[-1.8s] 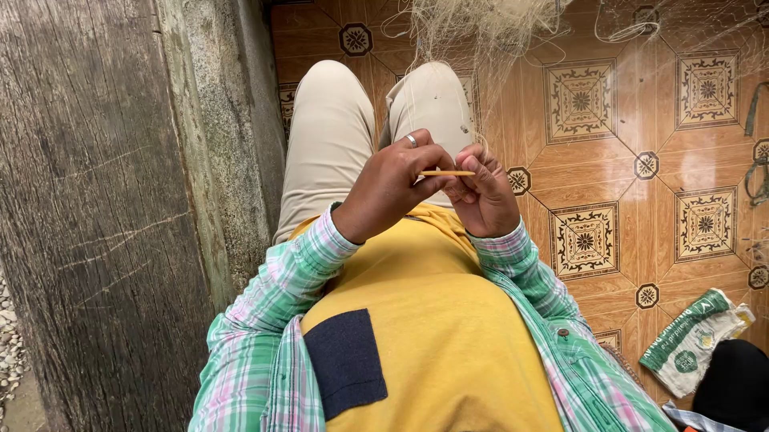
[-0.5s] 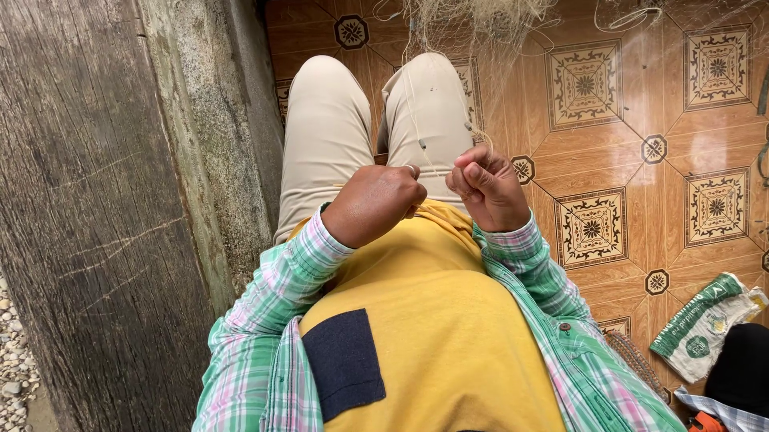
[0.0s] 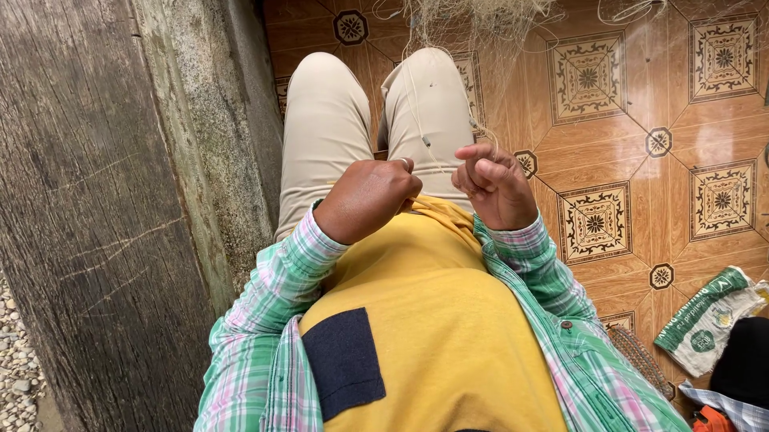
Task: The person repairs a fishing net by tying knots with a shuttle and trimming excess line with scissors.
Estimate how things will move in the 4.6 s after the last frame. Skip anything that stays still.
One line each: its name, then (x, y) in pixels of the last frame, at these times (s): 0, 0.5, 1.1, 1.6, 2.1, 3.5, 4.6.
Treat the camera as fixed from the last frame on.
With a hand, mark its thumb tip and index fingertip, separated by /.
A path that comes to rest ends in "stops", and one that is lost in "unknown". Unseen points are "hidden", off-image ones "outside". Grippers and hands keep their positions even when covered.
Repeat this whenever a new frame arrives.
orange netting shuttle: (410, 205) (418, 204) (423, 197) (383, 149) (428, 143) (434, 166) (475, 199)
left hand: (406, 201)/(402, 204) (426, 214)/(416, 205) (419, 202)/(417, 196) (400, 162)/(392, 105) (426, 153)/(423, 148) (441, 173)/(423, 158) (480, 209)/(499, 212)
right hand: (479, 165)/(458, 149) (468, 167)/(456, 155) (433, 191)/(435, 172) (444, 176)/(447, 161) (460, 162)/(451, 156) (446, 171)/(443, 166) (450, 147)/(444, 148)

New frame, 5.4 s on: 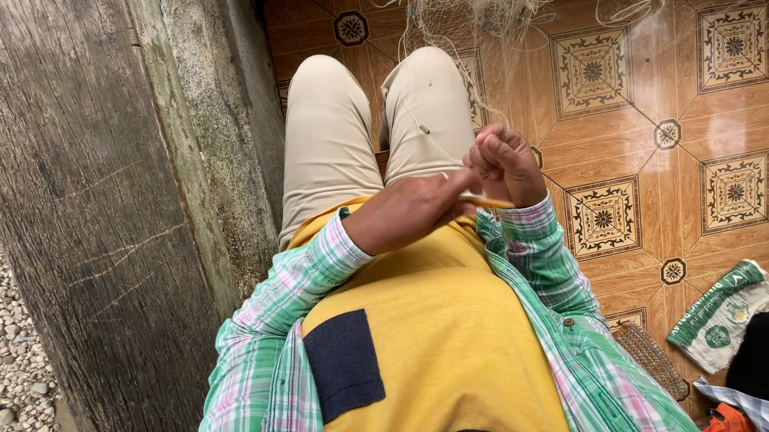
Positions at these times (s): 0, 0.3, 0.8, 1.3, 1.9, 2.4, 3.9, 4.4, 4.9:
orange netting shuttle: (475, 202) (436, 170) (394, 146) (373, 144) (412, 136) (426, 146) (398, 133) (400, 141) (404, 143)
pale fishing net: (471, 17) (475, 20) (476, 22) (473, 23) (468, 24) (465, 25) (463, 28) (460, 30) (458, 31)
left hand: (472, 210)/(474, 189) (436, 183)/(420, 172) (393, 158)/(378, 161) (369, 155)/(360, 153) (446, 168)/(447, 137) (460, 174)/(451, 154) (422, 138)/(420, 140) (435, 149)/(446, 142) (443, 164)/(443, 158)
right hand: (486, 140)/(474, 138) (492, 140)/(483, 138) (493, 142)/(487, 141) (485, 147)/(481, 147) (477, 147)/(469, 145) (464, 153)/(458, 153) (456, 162)/(454, 158) (459, 173)/(455, 173) (458, 176)/(453, 175)

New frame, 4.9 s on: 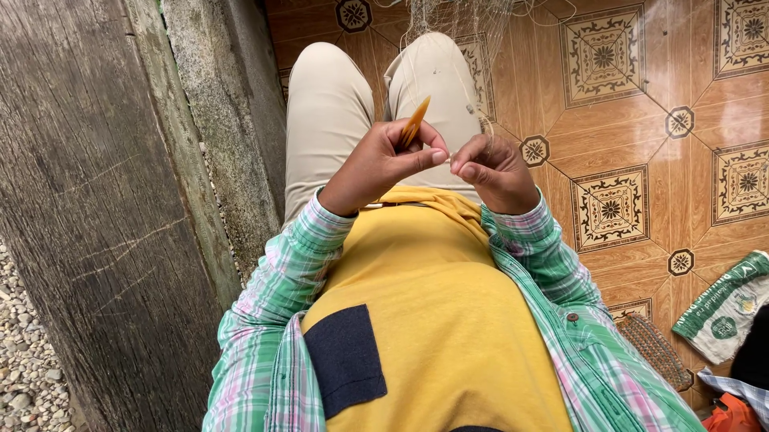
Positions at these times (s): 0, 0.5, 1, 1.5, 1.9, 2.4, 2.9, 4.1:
orange netting shuttle: (407, 134) (402, 140) (404, 141) (398, 136) (396, 129) (417, 133) (427, 135) (420, 133)
left hand: (448, 157)/(447, 150) (438, 159)/(438, 158) (438, 161)/(439, 161) (433, 146)/(432, 147) (430, 138)/(432, 140) (450, 150)/(449, 148) (451, 148)/(445, 146) (441, 151)/(435, 130)
right hand: (462, 168)/(457, 167) (468, 162)/(463, 162) (474, 153)/(468, 152) (484, 128)/(467, 103) (478, 128)/(476, 102) (472, 134)/(483, 91) (482, 121)/(511, 80) (469, 138)/(471, 140)

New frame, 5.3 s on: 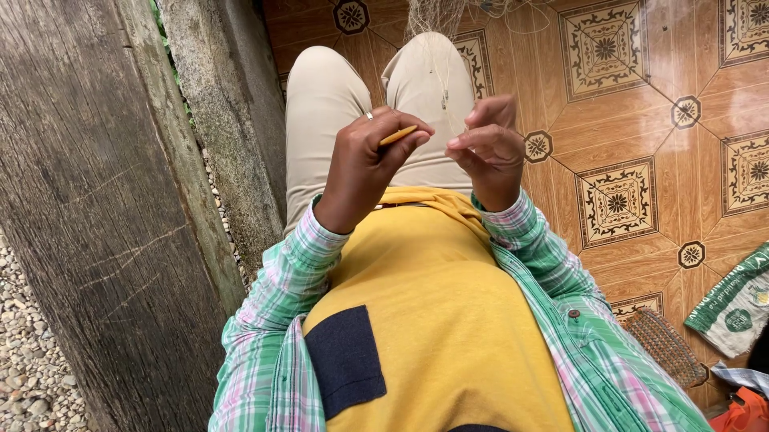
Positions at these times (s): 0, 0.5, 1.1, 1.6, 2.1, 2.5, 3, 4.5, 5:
orange netting shuttle: (394, 138) (385, 131) (394, 144) (418, 168) (422, 182) (414, 182) (403, 162) (407, 161) (401, 143)
left hand: (429, 131)/(432, 129) (427, 134)/(423, 143) (444, 153)/(450, 152) (454, 165)/(461, 153) (450, 166)/(452, 165) (442, 163)/(451, 164) (436, 154)/(439, 151) (436, 151)/(440, 147) (440, 147)/(443, 153)
right hand: (447, 144)/(451, 141) (459, 157)/(465, 155) (459, 161)/(465, 162) (454, 171)/(462, 170) (462, 161)/(464, 149) (452, 151)/(437, 135) (440, 159)/(444, 146) (437, 167)/(445, 161) (446, 158)/(451, 154)

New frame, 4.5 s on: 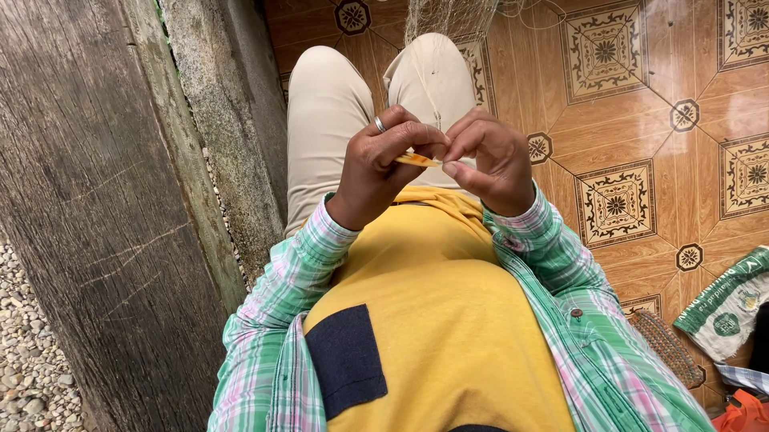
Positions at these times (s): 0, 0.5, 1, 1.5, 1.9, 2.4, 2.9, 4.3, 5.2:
orange netting shuttle: (411, 160) (405, 142) (398, 143) (400, 143) (399, 142) (414, 151) (422, 164) (416, 143) (440, 190)
pale fishing net: (451, 17) (449, 18) (449, 16) (450, 14) (452, 14) (461, 9) (467, 9) (466, 11) (473, 12)
left hand: (440, 150)/(444, 146) (444, 146)/(447, 152) (441, 140)/(443, 147) (442, 139)/(443, 144) (441, 139)/(442, 140) (456, 153)/(460, 147) (448, 152)/(453, 149) (452, 146)/(458, 145) (456, 179)/(457, 178)
right hand: (441, 166)/(448, 160) (450, 158)/(454, 154) (447, 145)/(453, 143) (447, 137)/(456, 133) (455, 153)/(464, 149) (462, 161)/(471, 145) (468, 158)/(474, 157) (463, 150)/(466, 147) (468, 143)/(475, 143)

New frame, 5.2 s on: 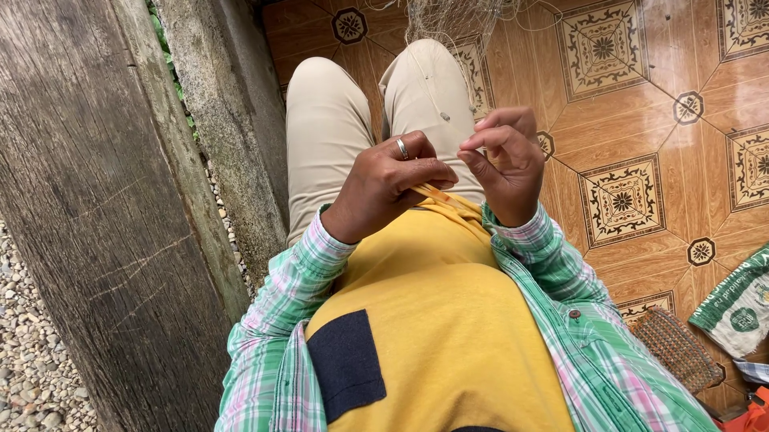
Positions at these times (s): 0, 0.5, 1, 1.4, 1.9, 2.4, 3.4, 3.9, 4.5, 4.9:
orange netting shuttle: (431, 193) (435, 202) (434, 206) (392, 173) (415, 162) (421, 168) (395, 152) (419, 185) (402, 153) (395, 157)
pale fishing net: (454, 19) (457, 20) (457, 20) (462, 15) (461, 16) (460, 18) (462, 17) (460, 17) (466, 8) (466, 8)
left hand: (447, 182)/(448, 181) (443, 189)/(445, 190) (439, 184)/(441, 189) (438, 180)/(445, 181) (443, 167)/(442, 137) (441, 165)/(447, 154) (440, 155)/(444, 148) (451, 161)/(460, 153) (445, 153)/(446, 148) (438, 162)/(444, 163)
right hand: (457, 147)/(465, 146) (462, 140)/(467, 139) (467, 136)/(474, 137) (467, 141)/(474, 140) (465, 145)/(471, 143) (463, 144)/(470, 147) (465, 149)/(467, 152) (461, 157)/(466, 163) (459, 164)/(467, 167) (474, 154)/(477, 159)

